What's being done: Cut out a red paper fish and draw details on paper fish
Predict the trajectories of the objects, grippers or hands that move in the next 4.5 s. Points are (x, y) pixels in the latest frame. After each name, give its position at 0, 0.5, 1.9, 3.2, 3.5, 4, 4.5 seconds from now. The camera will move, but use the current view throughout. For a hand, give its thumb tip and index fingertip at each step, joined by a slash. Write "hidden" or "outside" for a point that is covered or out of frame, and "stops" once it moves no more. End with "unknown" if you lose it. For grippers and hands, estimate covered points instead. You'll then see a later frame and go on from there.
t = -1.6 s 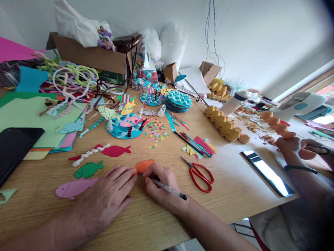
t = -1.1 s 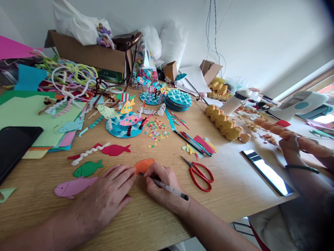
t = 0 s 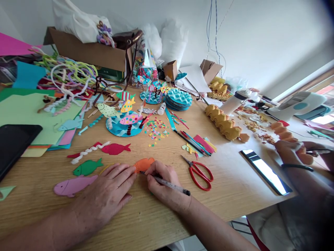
clear pen with black cap: (167, 183) (167, 183) (165, 183) (165, 182) (165, 181) (166, 182) (165, 172)
right hand: (150, 178)/(146, 178) (150, 177)/(148, 178) (150, 176)/(146, 176) (149, 175)/(146, 175) (150, 174)/(147, 174) (150, 175)/(149, 175) (149, 168)/(147, 168)

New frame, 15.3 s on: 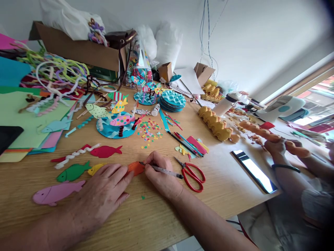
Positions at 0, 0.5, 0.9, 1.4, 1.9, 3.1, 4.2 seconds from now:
clear pen with black cap: (162, 170) (161, 171) (162, 171) (163, 169) (158, 176) stops
left hand: (125, 185)/(133, 174) (124, 184)/(133, 175) (124, 185)/(133, 175) (125, 184)/(133, 174) (126, 185)/(133, 175) (117, 186)/(125, 186) (118, 185)/(126, 184)
right hand: (148, 167)/(147, 167) (147, 167)/(145, 167) (148, 167)/(147, 167) (148, 166)/(148, 167) (143, 172)/(141, 172) stops

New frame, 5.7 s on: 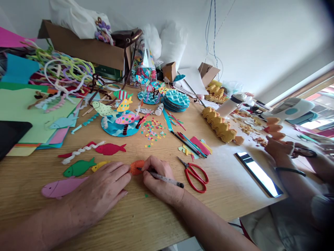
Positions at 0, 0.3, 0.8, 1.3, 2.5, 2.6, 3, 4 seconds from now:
clear pen with black cap: (162, 178) (161, 178) (164, 173) (162, 183) (162, 185) stops
right hand: (145, 174)/(144, 173) (145, 175)/(143, 174) (149, 172)/(147, 171) (147, 177)/(143, 176) (146, 179)/(143, 178) stops

